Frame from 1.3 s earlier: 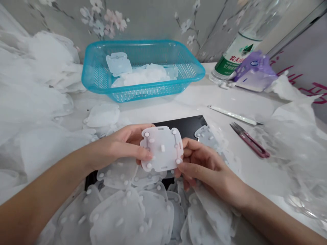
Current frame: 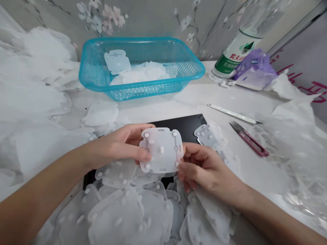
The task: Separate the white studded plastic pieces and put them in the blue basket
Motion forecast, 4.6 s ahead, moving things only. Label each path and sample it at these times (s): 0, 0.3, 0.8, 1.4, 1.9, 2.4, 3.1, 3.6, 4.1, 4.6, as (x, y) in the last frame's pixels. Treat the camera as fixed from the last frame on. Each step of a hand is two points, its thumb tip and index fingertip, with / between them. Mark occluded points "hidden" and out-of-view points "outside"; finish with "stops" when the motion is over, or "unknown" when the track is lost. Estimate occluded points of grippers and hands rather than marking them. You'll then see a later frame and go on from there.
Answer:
white studded plastic piece: (205, 136) (205, 136) (205, 136) (205, 136) (205, 136) (205, 136) (205, 136) (207, 134) (186, 150) (192, 156)
left hand: (155, 159)/(159, 149) (156, 159)/(159, 149) (156, 158)/(157, 149) (155, 159)/(158, 149) (154, 154)/(159, 146) (154, 157)/(158, 148) (156, 148)/(151, 144) (157, 152)/(152, 147) (167, 179)/(177, 165) (166, 178)/(176, 178)
right hand: (172, 167)/(178, 170) (172, 167)/(178, 169) (174, 164)/(178, 169) (175, 162)/(179, 168) (175, 162)/(179, 168) (174, 160)/(172, 166) outside (216, 134)/(224, 121) (202, 150)/(190, 146) (204, 155)/(190, 154)

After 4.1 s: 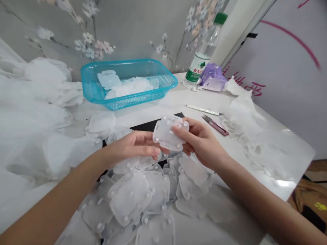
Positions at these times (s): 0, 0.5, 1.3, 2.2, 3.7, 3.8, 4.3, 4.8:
white studded plastic piece: (171, 133) (176, 138) (173, 143) (173, 142) (169, 138) (169, 140) (169, 142) (171, 146)
white studded plastic piece: hidden hidden hidden hidden (119, 88) (125, 87) (166, 85) (200, 128)
left hand: (161, 150)/(167, 146) (161, 152)/(167, 150) (161, 151)/(160, 151) (158, 150)/(157, 152) (125, 76)/(122, 77) (127, 87)/(122, 85) (166, 82)/(166, 89) (198, 162)/(215, 126)
right hand: (177, 127)/(174, 133) (181, 133)/(176, 139) (176, 135)/(173, 145) (188, 139)/(171, 135) (179, 135)/(174, 137) (179, 136)/(174, 138) (180, 140)/(175, 143) (183, 141)/(178, 144)

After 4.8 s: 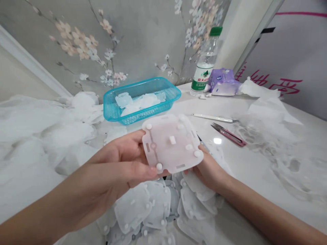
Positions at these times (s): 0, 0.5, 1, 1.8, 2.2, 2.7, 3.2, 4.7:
white studded plastic piece: (172, 143) (164, 139) (165, 141) (164, 144) (162, 144) (152, 134) (150, 132) (156, 141)
left hand: (162, 173)/(183, 141) (163, 161)/(180, 140) (162, 160)/(176, 145) (158, 161)/(169, 148) (157, 163)/(164, 149) (148, 152)/(144, 161) (152, 150)/(147, 157) (152, 157)/(150, 160)

